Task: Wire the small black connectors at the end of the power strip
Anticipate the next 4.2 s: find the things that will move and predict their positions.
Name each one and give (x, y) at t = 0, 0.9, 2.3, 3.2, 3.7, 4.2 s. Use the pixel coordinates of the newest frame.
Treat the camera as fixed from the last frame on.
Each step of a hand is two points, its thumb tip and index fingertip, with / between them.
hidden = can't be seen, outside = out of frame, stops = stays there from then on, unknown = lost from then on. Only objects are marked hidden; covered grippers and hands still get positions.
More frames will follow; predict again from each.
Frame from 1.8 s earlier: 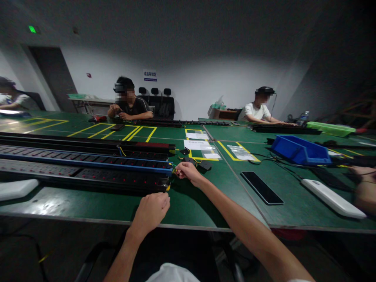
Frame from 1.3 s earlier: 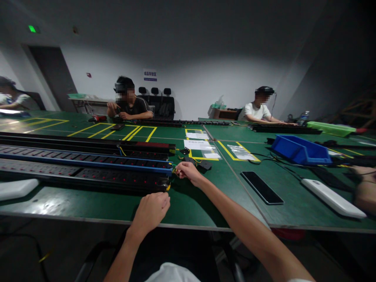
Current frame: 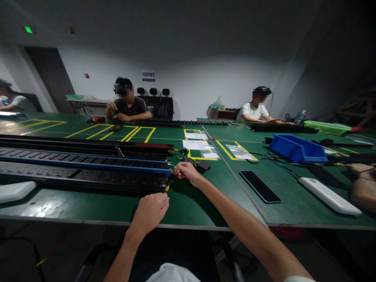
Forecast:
yellow-green ground wire: (173, 171) (173, 171) (167, 166) (172, 175) (171, 177) (170, 178)
left hand: (165, 199)/(162, 209) (167, 197)/(161, 207) (167, 172)/(165, 173) (158, 165)/(154, 167) (161, 180)/(165, 175) (163, 178)/(165, 177)
right hand: (174, 168)/(177, 170) (174, 167)/(176, 169) (170, 171)/(169, 174) (175, 178)/(177, 180) (172, 182)/(175, 184) (168, 181)/(174, 184)

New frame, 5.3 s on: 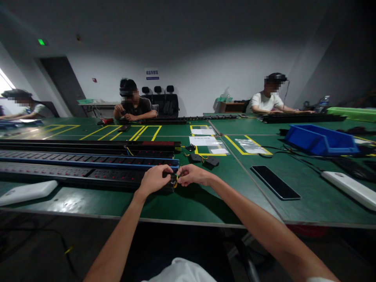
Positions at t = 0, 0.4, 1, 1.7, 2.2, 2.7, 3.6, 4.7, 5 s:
left hand: (169, 175)/(173, 174) (169, 175)/(173, 174) (174, 179)/(175, 177) (175, 178)/(175, 180) (175, 179)/(175, 180) (176, 179)/(175, 180) (175, 179)/(174, 180) (173, 181)/(172, 184) (173, 181)/(172, 184)
right hand: (176, 183)/(178, 178) (180, 185)/(178, 175) (179, 183)/(180, 175) (182, 184)/(180, 179) (184, 184)/(179, 182) (184, 185)/(180, 184) (178, 178)/(179, 181) (175, 180)/(179, 181) (175, 178)/(177, 182)

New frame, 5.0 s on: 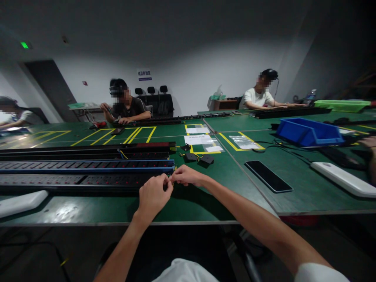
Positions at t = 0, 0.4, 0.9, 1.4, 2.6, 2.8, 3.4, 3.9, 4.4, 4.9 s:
yellow-green ground wire: (173, 172) (167, 171) (173, 163) (174, 165) (174, 166) (174, 166) (174, 167) (174, 167) (176, 165) (179, 168)
left hand: (168, 182)/(167, 185) (168, 181)/(167, 181) (174, 170)/(172, 170) (175, 171)/(173, 171) (175, 169)/(173, 170) (175, 169)/(172, 169) (176, 175)/(173, 174) (177, 175)/(174, 175) (172, 168)/(170, 168) (166, 170)/(165, 171)
right hand: (169, 179)/(172, 183) (168, 173)/(169, 178) (175, 164)/(176, 167) (230, 155)/(232, 155) (224, 165)/(225, 162) (190, 162)/(194, 168) (174, 169)/(177, 170) (175, 171)/(177, 172) (182, 166)/(185, 169) (184, 170)/(187, 170)

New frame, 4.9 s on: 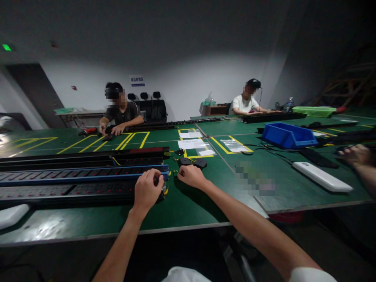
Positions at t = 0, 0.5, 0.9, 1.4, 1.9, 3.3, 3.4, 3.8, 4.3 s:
left hand: (161, 176)/(160, 177) (161, 180)/(159, 183) (158, 182)/(159, 183) (159, 183)/(159, 182) (159, 183)/(159, 184) (161, 183)/(162, 185) (162, 183)/(162, 185) (161, 182)/(161, 184) (159, 181)/(160, 183)

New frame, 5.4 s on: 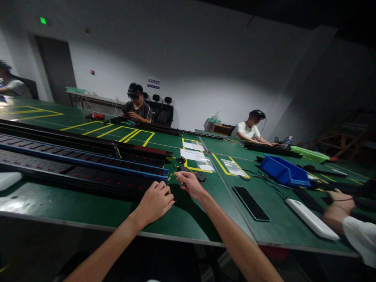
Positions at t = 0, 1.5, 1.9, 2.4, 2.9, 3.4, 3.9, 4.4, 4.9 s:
yellow-green ground wire: (173, 175) (169, 182) (168, 184) (166, 185) (165, 186) (165, 186) (166, 185) (171, 182) (169, 182)
left hand: (174, 201)/(171, 202) (163, 183)/(165, 181) (164, 185)/(166, 181) (150, 179)/(153, 173) (150, 180)/(155, 174) (157, 186)/(161, 181) (157, 187)/(161, 183) (168, 193)/(165, 184) (166, 190)/(164, 184)
right hand: (177, 174)/(176, 177) (173, 184)/(172, 186) (170, 187)/(170, 187) (168, 187)/(169, 188) (167, 188)/(167, 187) (167, 187)/(167, 186) (170, 186)/(168, 185) (178, 182)/(173, 181) (176, 184)/(171, 183)

